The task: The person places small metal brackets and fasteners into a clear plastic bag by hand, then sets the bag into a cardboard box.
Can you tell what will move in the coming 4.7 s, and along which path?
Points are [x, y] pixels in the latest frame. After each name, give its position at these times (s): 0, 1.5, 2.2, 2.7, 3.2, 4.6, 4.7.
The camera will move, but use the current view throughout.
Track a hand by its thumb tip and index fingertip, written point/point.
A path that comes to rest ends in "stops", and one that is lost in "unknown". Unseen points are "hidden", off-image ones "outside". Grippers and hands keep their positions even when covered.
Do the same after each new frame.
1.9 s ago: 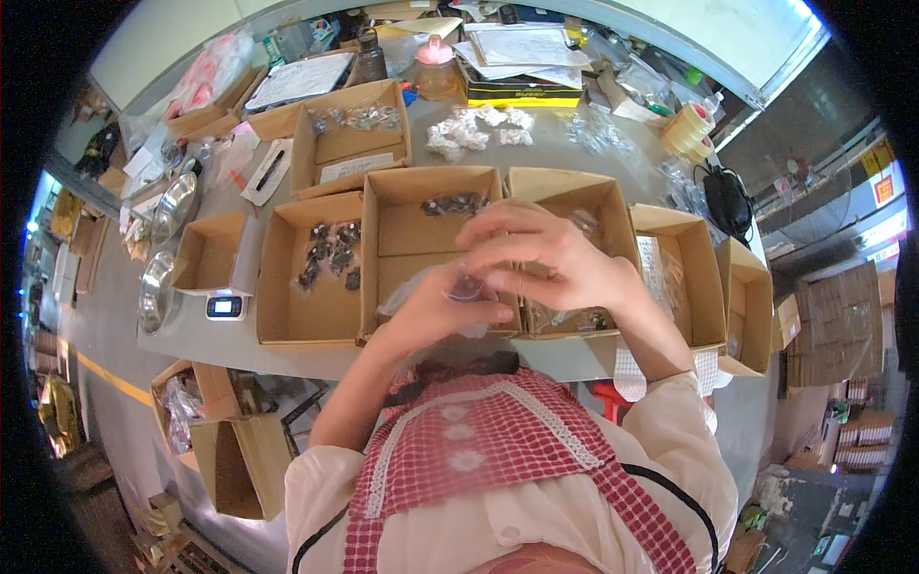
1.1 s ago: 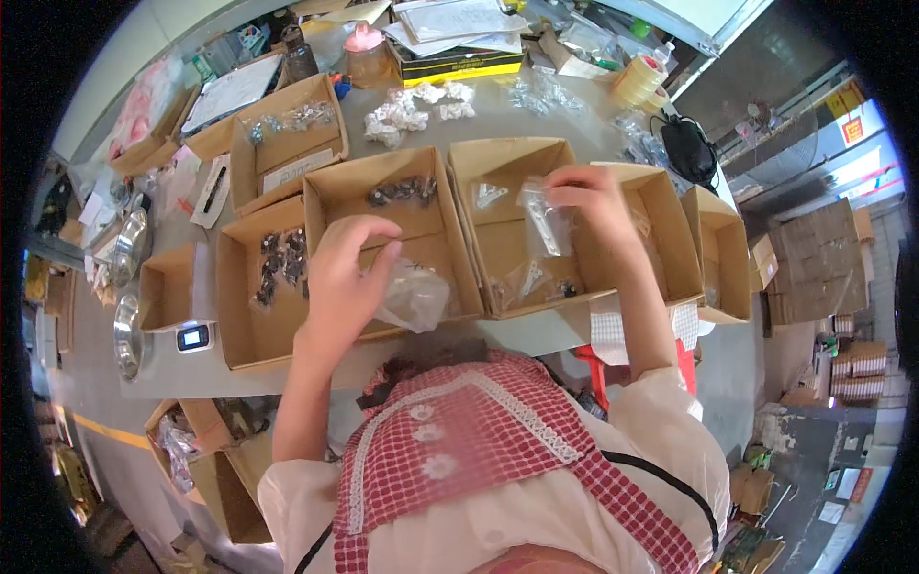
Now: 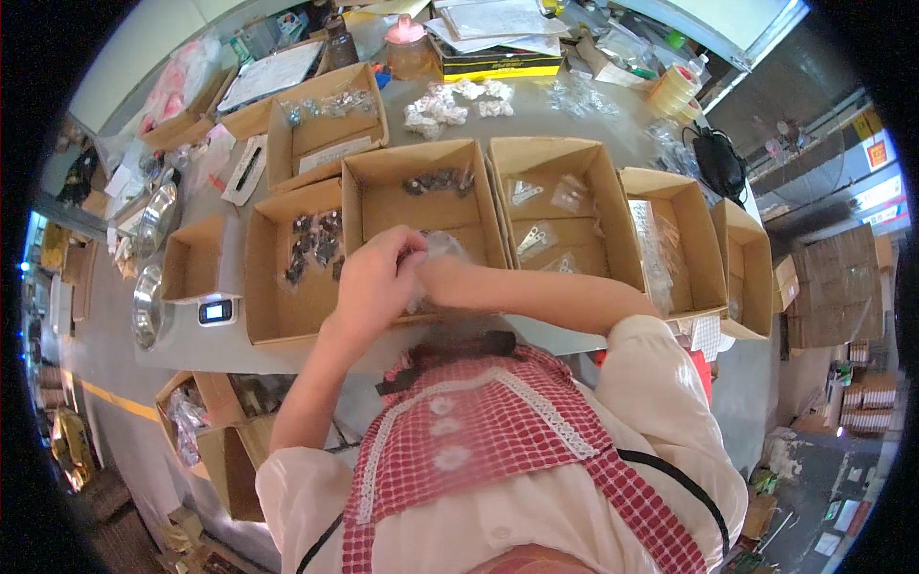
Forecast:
large clear plastic bag with handwriting: [435, 261] [474, 280] [439, 286] [433, 275] [425, 274] [431, 242] [436, 246]
few flat metal brackets: hidden [475, 212] [612, 220] hidden hidden [541, 185] [539, 183]
left hand: [418, 256]/[414, 248] [440, 249]/[458, 236] [420, 303]/[424, 297] [415, 281]/[412, 276] [417, 280]/[407, 277] [408, 238]/[403, 237] [405, 228]/[401, 226]
right hand: [409, 285]/[404, 285] [477, 212]/[470, 221] [617, 230]/[613, 213] [646, 206]/[643, 197] [588, 231]/[587, 226] [559, 192]/[559, 193] [555, 193]/[557, 197]

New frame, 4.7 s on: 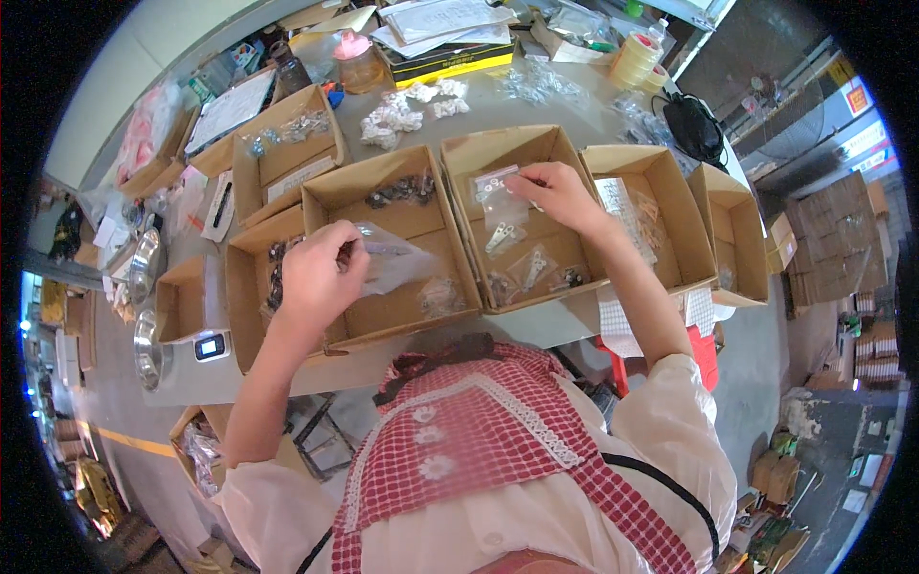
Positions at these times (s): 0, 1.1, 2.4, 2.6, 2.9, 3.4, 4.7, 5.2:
large clear plastic bag with handwriting: [391, 260] [401, 310] stops
few flat metal brackets: [495, 178] [522, 234] [528, 222] [534, 255] [563, 248] [572, 226] [611, 178] [591, 260]
small clear bag with fasteners: [501, 199] [525, 249] [562, 232] [555, 238] [555, 244] [566, 240] [543, 193] [572, 239]
left hand: [359, 246]/[355, 245] [492, 219]/[496, 231] [510, 203]/[513, 215] [528, 224]/[523, 232] [548, 224]/[551, 230] [565, 232]/[560, 215] [530, 193]/[528, 189] [556, 261]/[566, 242]
right hand: [512, 186]/[517, 190] [531, 226]/[525, 216] [585, 224]/[577, 216] [574, 239]/[563, 216] [573, 227]/[567, 213] [581, 215]/[578, 188] [626, 172]/[623, 168] [596, 251]/[591, 246]

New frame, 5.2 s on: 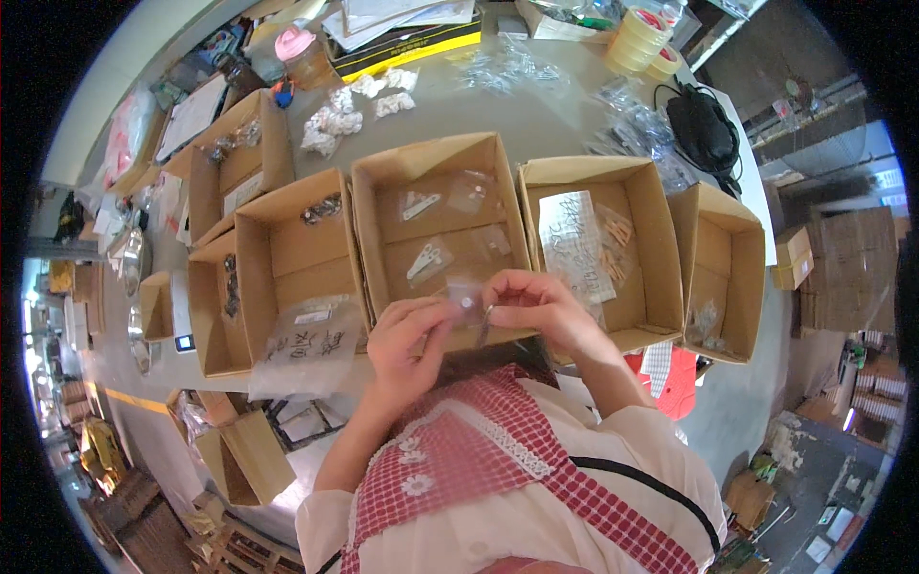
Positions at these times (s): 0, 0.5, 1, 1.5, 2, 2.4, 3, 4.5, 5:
few flat metal brackets: [485, 324] hidden hidden hidden [477, 349] [485, 326] [472, 332] [466, 288] [429, 303]
small clear bag with fasteners: [464, 298] [463, 351] [454, 386] [449, 345] [445, 354] [449, 335] [449, 344] [442, 314] [432, 327]
left hand: [442, 323]/[450, 307] [452, 356]/[457, 337] [440, 376]/[431, 381] [433, 361]/[429, 339] [433, 360]/[429, 332] [448, 355]/[436, 348] [447, 351]/[444, 359] [447, 323]/[428, 305] [478, 335]/[460, 296]
right hand: [493, 315]/[491, 305] [485, 367]/[477, 356] [479, 392]/[469, 380] [471, 332]/[459, 324] [469, 362]/[464, 349] [473, 346]/[475, 338] [458, 347]/[464, 348] [449, 306]/[458, 291] [438, 284]/[429, 295]

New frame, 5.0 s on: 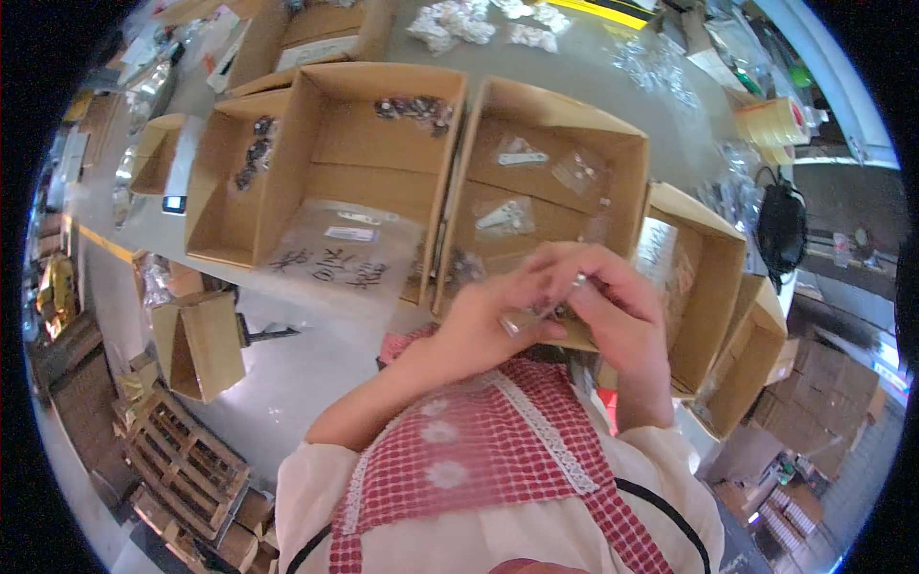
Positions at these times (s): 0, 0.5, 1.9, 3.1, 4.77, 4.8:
few flat metal brackets: [553, 301] [534, 359] [547, 304] [580, 324] hidden hidden
small clear bag with fasteners: [523, 316] [533, 359] [549, 304] [580, 324] [563, 326] [568, 325]
left hand: [555, 337]/[552, 287] [562, 384]/[549, 355] [564, 334]/[572, 298] [567, 317]/[579, 283] [550, 298]/[569, 292] [551, 294]/[570, 288]
right hand: [573, 285]/[556, 292] [561, 374]/[547, 365] [576, 350]/[576, 337] [599, 334]/[610, 332] [595, 337]/[596, 341] [592, 338]/[593, 343]

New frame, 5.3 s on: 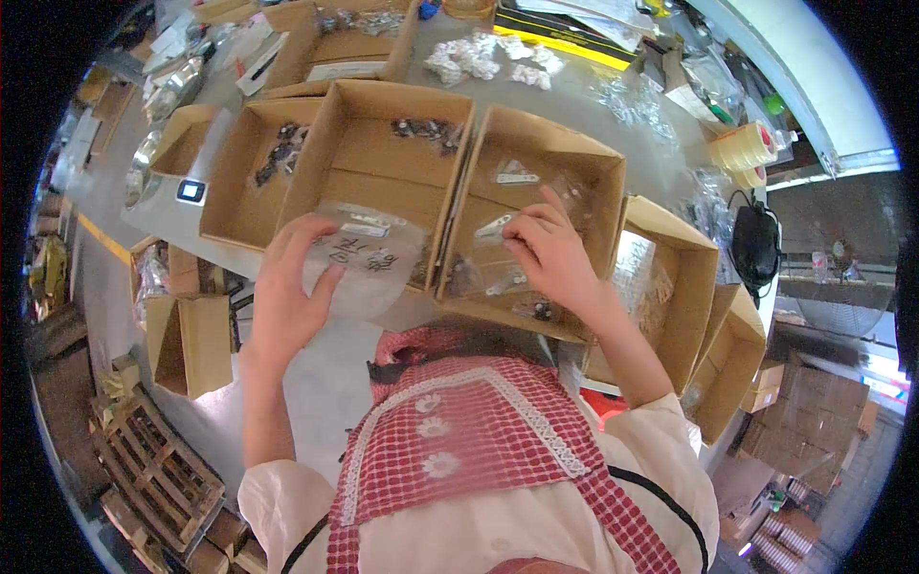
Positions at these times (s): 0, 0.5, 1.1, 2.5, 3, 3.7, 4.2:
large clear plastic bag with handwriting: [359, 261] [331, 275] [347, 245] [401, 138] [382, 156] [325, 132] [235, 190]
small clear bag with fasteners: [497, 292] [442, 290] hidden hidden hidden hidden hidden
bunch of flat metal brackets: [369, 220] [354, 226] hidden [378, 168] [372, 167] [398, 237] [410, 202]
left hand: [334, 270]/[331, 232] [310, 272]/[315, 245] [351, 222]/[344, 220] [341, 155]/[377, 145] [337, 135]/[365, 132] [246, 127]/[256, 130] [247, 132]/[252, 109]
right hand: [514, 246]/[513, 237] [390, 292]/[374, 281] [377, 249]/[379, 241] [389, 164]/[404, 117] [389, 185]/[385, 144] [410, 241]/[408, 238] [485, 208]/[494, 174]

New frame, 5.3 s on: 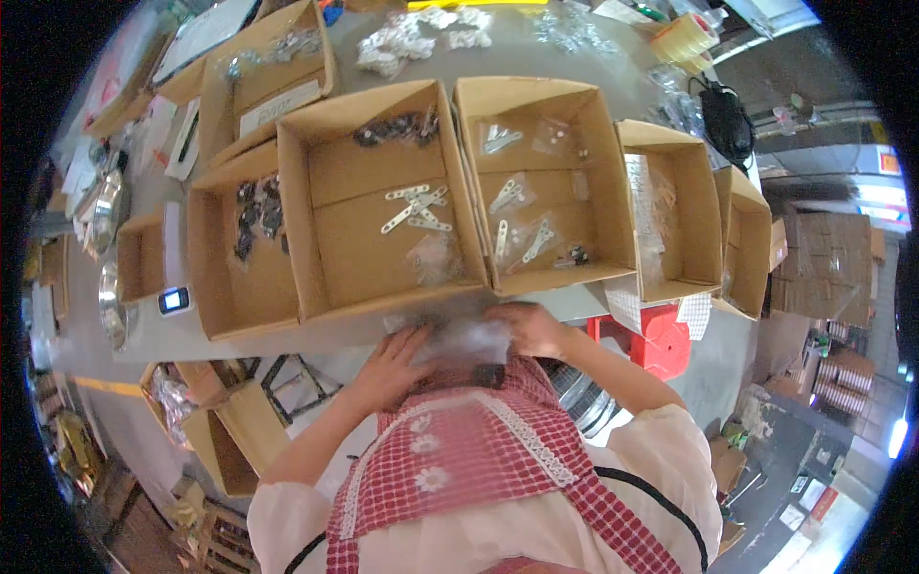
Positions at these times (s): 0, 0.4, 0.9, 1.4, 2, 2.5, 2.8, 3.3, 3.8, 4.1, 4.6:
small clear bag with metal bracket: [500, 138] [500, 138] [500, 138] [500, 138] [485, 132] [484, 209] [483, 228] [497, 228] [505, 230] [499, 210] [494, 199]
left hand: [414, 380]/[438, 360] [403, 377]/[429, 353] [396, 336]/[405, 317] [438, 244]/[445, 219] [411, 210]/[410, 186] [472, 200]/[473, 194] [472, 202]/[449, 215] [494, 213]/[480, 215] [495, 218]/[489, 224] [497, 204]/[490, 208] [491, 200]/[485, 205]
right hand: [508, 344]/[484, 329] [532, 348]/[517, 334] [562, 177]/[575, 174] [556, 179]/[567, 173] [492, 144]/[495, 132] [499, 226]/[494, 207] [506, 252]/[499, 239] [514, 246]/[508, 237] [534, 238]/[524, 228] [511, 218]/[523, 199] [508, 208]/[512, 188]

